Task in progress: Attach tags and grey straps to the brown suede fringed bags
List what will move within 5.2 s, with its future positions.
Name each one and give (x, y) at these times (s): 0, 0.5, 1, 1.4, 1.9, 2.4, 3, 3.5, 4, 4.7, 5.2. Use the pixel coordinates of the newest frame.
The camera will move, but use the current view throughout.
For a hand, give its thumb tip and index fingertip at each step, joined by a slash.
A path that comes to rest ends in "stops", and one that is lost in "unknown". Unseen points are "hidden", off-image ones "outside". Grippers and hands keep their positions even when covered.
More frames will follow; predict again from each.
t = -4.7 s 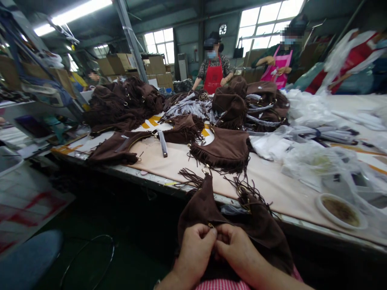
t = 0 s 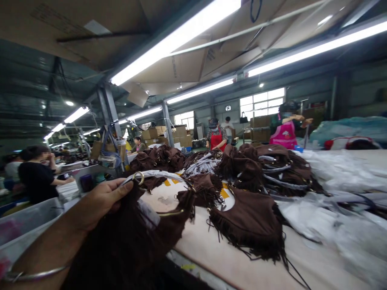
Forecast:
brown suede fringed bag: (136, 242) outside outside outside outside outside outside outside outside outside outside
grey plastic-wrapped strap: (158, 173) (265, 259) (257, 234) (283, 250) (257, 240) (254, 238) (251, 253) (250, 258) (244, 269) (253, 268) outside
left hand: (137, 184)/(138, 187) (233, 249)/(235, 270) (224, 227)/(226, 226) (233, 248)/(232, 234) (231, 239)/(230, 241) (216, 238)/(214, 238) (210, 242)/(206, 239) (207, 242)/(203, 240) (199, 243)/(195, 241) (217, 246)/(214, 246) (224, 264)/(229, 280)

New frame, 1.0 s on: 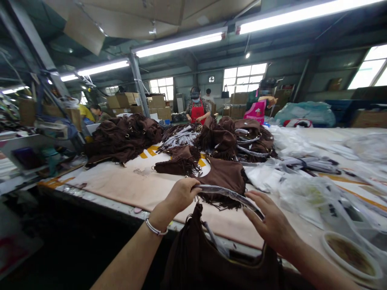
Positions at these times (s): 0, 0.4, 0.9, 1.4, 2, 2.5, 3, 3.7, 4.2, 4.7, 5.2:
brown suede fringed bag: (218, 270) (219, 265) (227, 286) (226, 278) (221, 276) (222, 276) (221, 280) (228, 282) (219, 283) (218, 284) (211, 283)
grey plastic-wrapped strap: (230, 193) (251, 203) (231, 198) (227, 197) (222, 208) (221, 211) (215, 220) (225, 220) (252, 233) (249, 235) (263, 254)
left hand: (201, 191)/(202, 190) (209, 207)/(208, 196) (207, 200)/(205, 202) (193, 201)/(191, 201) (186, 205)/(183, 202) (183, 205)/(180, 203) (176, 206)/(172, 205) (194, 208)/(190, 208) (199, 222)/(203, 232) (200, 224)/(198, 237) (201, 233)/(202, 245)
right hand: (245, 209)/(244, 195) (224, 202)/(219, 199) (245, 203)/(242, 187) (267, 236)/(259, 228) (267, 242)/(258, 226) (266, 241)/(258, 227) (263, 247)/(256, 233) (236, 226)/(230, 203) (232, 225)/(217, 213) (241, 241)/(230, 214) (214, 246)/(220, 255)

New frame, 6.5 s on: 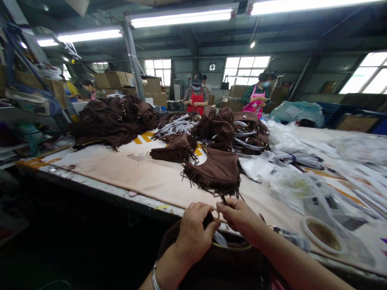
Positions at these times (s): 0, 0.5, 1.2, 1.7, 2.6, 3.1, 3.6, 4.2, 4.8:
brown suede fringed bag: (224, 266) (224, 268) (224, 268) (222, 268) (223, 272) (224, 274) (223, 276) (225, 276) (229, 278)
grey plastic-wrapped strap: (272, 230) (273, 239) (270, 232) (271, 233) (278, 236) (275, 235) (273, 235) (271, 238) (260, 241)
left hand: (217, 224)/(216, 215) (223, 239)/(221, 223) (217, 220)/(212, 213) (217, 224)/(215, 209) (209, 219)/(210, 219) (207, 220)/(211, 218) (208, 224)/(213, 216) (209, 225)/(212, 219) (217, 237)/(219, 228)
right hand: (215, 203)/(221, 213) (214, 219)/(222, 227) (213, 202)/(216, 214) (211, 207)/(216, 215) (215, 213)/(220, 220) (218, 227)/(222, 236) (218, 228)/(222, 235) (217, 221)/(221, 229) (222, 223)/(222, 225)

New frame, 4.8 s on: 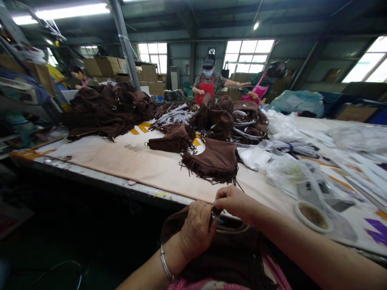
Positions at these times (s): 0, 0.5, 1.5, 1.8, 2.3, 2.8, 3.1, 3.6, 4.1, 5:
brown suede fringed bag: (224, 254) (220, 252) (213, 237) (221, 238) (226, 240) (219, 241) (222, 245) (230, 248) (229, 249) (205, 243)
grey plastic-wrapped strap: (254, 222) (263, 216) (210, 180) (217, 174) (217, 179) (211, 186) (212, 183) (215, 172) (213, 167) (213, 168)
left hand: (214, 220)/(216, 212) (215, 220)/(214, 203) unknown
right hand: (219, 207)/(218, 209) (214, 201)/(219, 208) (248, 213)/(244, 201) (247, 213)/(243, 201) (250, 218)/(245, 204) (253, 226)/(247, 211) (253, 226)/(246, 212) (252, 225)/(246, 211) (249, 224)/(240, 207) (243, 218)/(237, 207)

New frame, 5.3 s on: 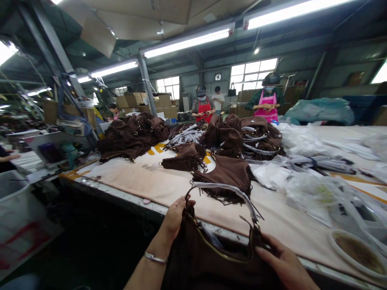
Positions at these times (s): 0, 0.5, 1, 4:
brown suede fringed bag: (212, 270) (223, 266) (237, 261) (255, 127)
grey plastic-wrapped strap: (224, 186) (225, 180) (226, 174) (233, 139)
brown suede fringed bag: (226, 176) (226, 176) (226, 176) (248, 205)

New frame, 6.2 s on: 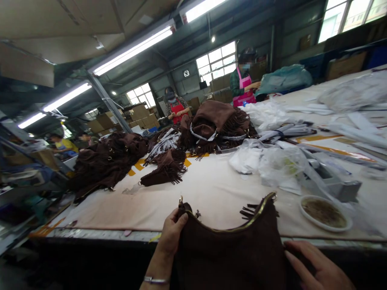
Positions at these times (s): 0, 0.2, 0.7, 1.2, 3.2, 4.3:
brown suede fringed bag: (230, 258) (222, 258) (229, 273) outside (256, 276) (246, 282)
left hand: (188, 213)/(188, 210) (184, 211)/(185, 209) (189, 252)/(187, 230) outside unknown
right hand: (285, 254)/(279, 244) (284, 247)/(281, 235) (201, 262)/(191, 242) outside/(224, 288) (243, 246)/(244, 256) (252, 279)/(244, 275)

